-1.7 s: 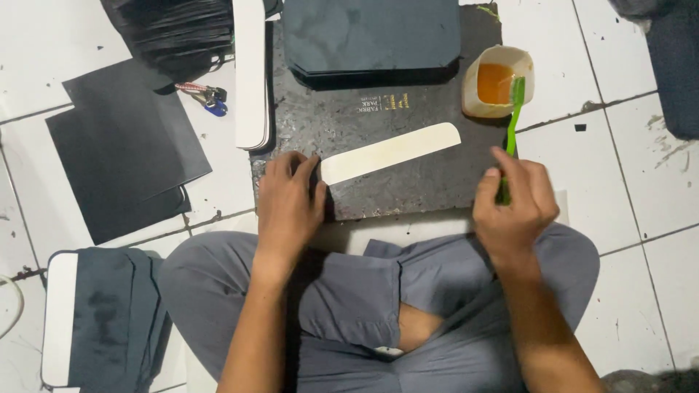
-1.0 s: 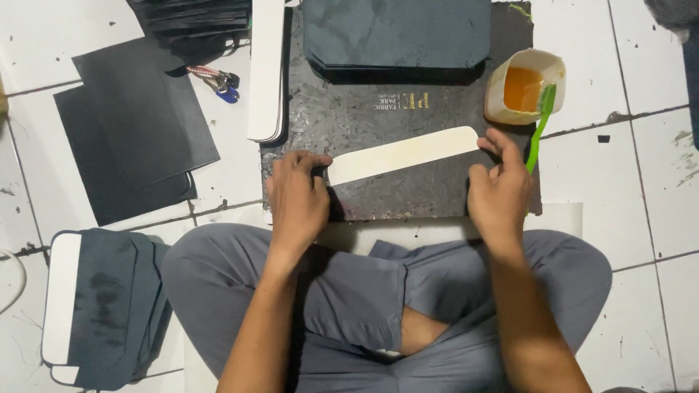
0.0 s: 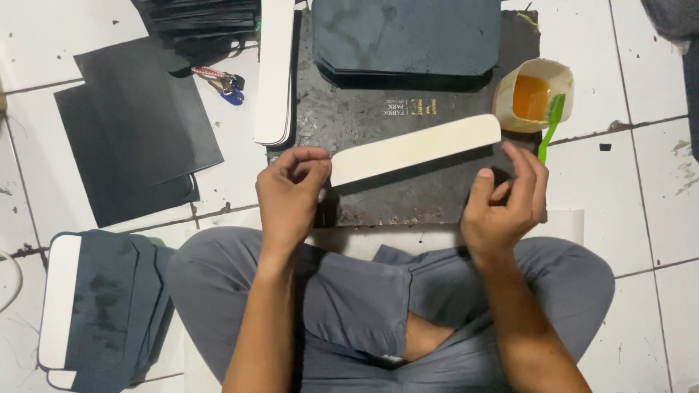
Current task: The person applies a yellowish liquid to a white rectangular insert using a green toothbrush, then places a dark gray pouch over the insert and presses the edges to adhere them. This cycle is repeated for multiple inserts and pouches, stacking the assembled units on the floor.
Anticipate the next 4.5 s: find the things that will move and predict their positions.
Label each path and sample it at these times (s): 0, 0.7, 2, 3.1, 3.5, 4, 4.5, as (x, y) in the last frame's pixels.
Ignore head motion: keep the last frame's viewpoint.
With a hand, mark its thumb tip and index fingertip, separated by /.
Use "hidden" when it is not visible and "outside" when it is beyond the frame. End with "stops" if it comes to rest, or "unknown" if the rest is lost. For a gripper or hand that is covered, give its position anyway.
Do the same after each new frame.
white insert strip: (415, 150) (345, 48) (361, 59) (366, 74) (374, 78) (428, 82) (455, 87)
dark gray pouch panel: (407, 31) (402, 32) (410, 164) (400, 168) stops
left hand: (329, 169)/(328, 156) (264, 132)/(255, 129) (272, 140)/(260, 135) (279, 141)/(266, 137) (284, 144)/(272, 139) (373, 163)/(360, 154) (398, 180)/(384, 173)
right hand: (487, 169)/(507, 144) (397, 76)/(402, 71) (399, 199)/(400, 198) (389, 206)/(393, 204) (390, 208)/(394, 209) (402, 199)/(409, 191) (420, 199)/(420, 193)

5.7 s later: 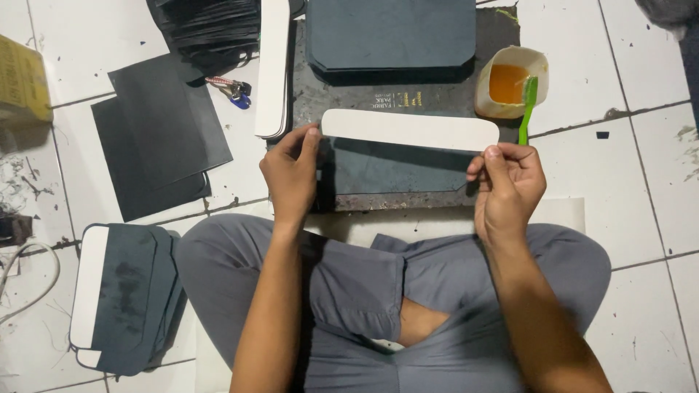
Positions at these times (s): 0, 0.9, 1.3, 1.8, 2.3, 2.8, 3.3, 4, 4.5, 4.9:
white insert strip: (410, 130) (393, 137) stops
left hand: (313, 131)/(316, 126) (318, 148)/(318, 147) (322, 149)/(319, 148) (321, 146)/(318, 146) (321, 145)/(317, 145) (321, 145)/(319, 145) (322, 145)/(313, 141) (324, 144)/(320, 145) stops
right hand: (492, 145)/(501, 145) (472, 148)/(473, 146) (470, 142)/(473, 139) (471, 143)/(480, 141) (469, 146)/(482, 150) stops

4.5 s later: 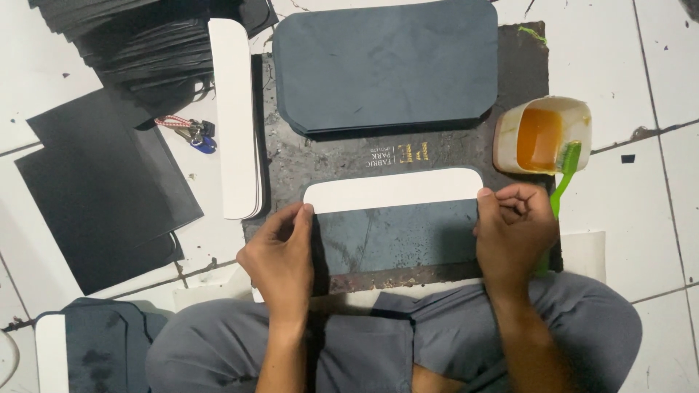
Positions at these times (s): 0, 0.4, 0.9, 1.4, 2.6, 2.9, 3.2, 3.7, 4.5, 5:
left hand: (307, 209)/(302, 208) (305, 209)/(300, 208) (305, 208)/(300, 207) (305, 207)/(300, 206) (308, 208)/(305, 207) (307, 209)/(304, 208) (305, 209)/(302, 208) (305, 208)/(303, 208) (304, 208)/(302, 208) (308, 207)/(285, 197)

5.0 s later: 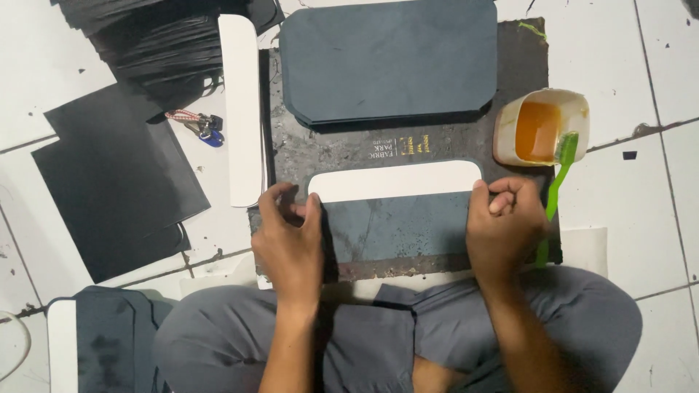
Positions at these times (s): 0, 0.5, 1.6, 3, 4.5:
white insert strip: (394, 180) (399, 170) (399, 170) (391, 179) (31, 366)
dark gray pouch panel: (396, 210) (396, 210) (396, 210) (393, 211) (89, 343)
left hand: (313, 199)/(291, 188) (310, 208)/(308, 181) (349, 212)/(311, 173) (304, 195)/(312, 190) outside
right hand: (483, 187)/(493, 193) (399, 213)/(405, 185) (449, 212)/(476, 176) (498, 185)/(486, 190) (416, 227)/(408, 201)

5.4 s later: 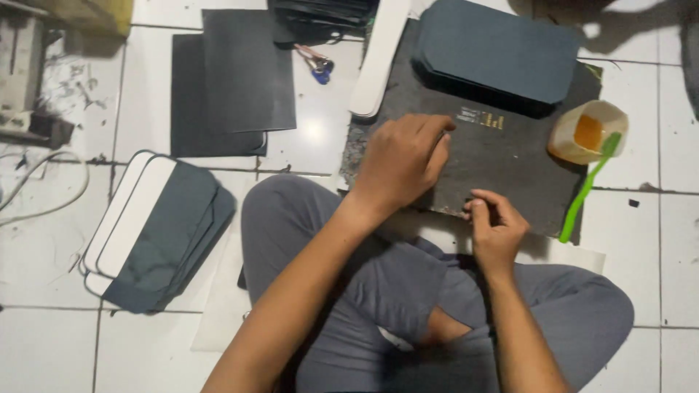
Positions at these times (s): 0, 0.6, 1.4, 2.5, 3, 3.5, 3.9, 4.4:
dark gray pouch panel: (498, 51) (498, 51) (495, 67) (501, 72) stops
white insert strip: (380, 52) (380, 52) (380, 52) (380, 55) (375, 61) (455, 86) (536, 143) (503, 110)
white insert strip: hidden hidden hidden hidden hidden hidden (583, 125) (535, 121)
left hand: (445, 138)/(448, 122) (448, 144)/(459, 140) (445, 141)/(456, 137) (385, 104)/(369, 85) (377, 101)/(368, 86) (445, 144)/(437, 128) (498, 196)/(491, 179) (478, 173)/(473, 159)
right hand: (477, 200)/(474, 194) (495, 103)/(500, 78) (496, 97)/(497, 89) (502, 130)/(503, 116) (494, 185)/(494, 174) (494, 184)/(490, 169) (514, 172)/(517, 164) (507, 170)/(509, 164)

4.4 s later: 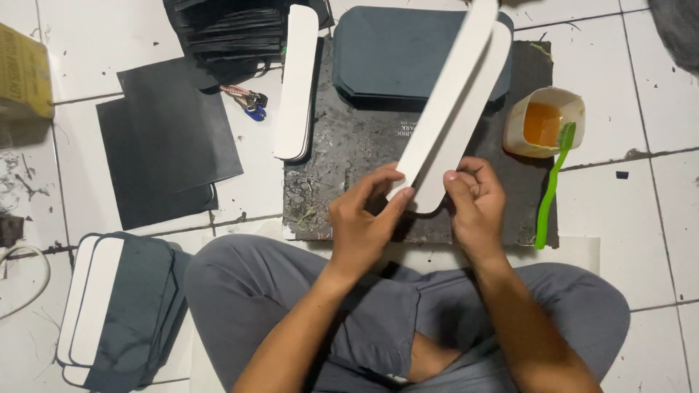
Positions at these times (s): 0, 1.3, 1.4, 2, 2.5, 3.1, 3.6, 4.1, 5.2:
green toothbrush: (550, 183) (550, 183) (550, 183) (550, 183) (609, 180) (614, 147) (668, 153) (644, 196) (621, 213)
white insert strip: (446, 98) (319, 86) stops
white insert strip: (463, 120) (422, 102) (444, 132) (446, 179) (458, 177) stops
left hand: (411, 189)/(403, 177) (419, 196)/(401, 175) (430, 209)/(409, 184) (409, 189)/(404, 163) (416, 189)/(414, 165) (422, 190)/(422, 167) (425, 187)/(424, 166) (429, 191)/(427, 173) (428, 193)/(429, 174)
right hand: (450, 172)/(453, 164) (425, 171)/(433, 150) (454, 173)/(456, 158) (556, 185)/(577, 163) (606, 204)/(595, 186) (645, 163)/(632, 142) outside (676, 217)/(675, 196) (634, 246)/(629, 223)

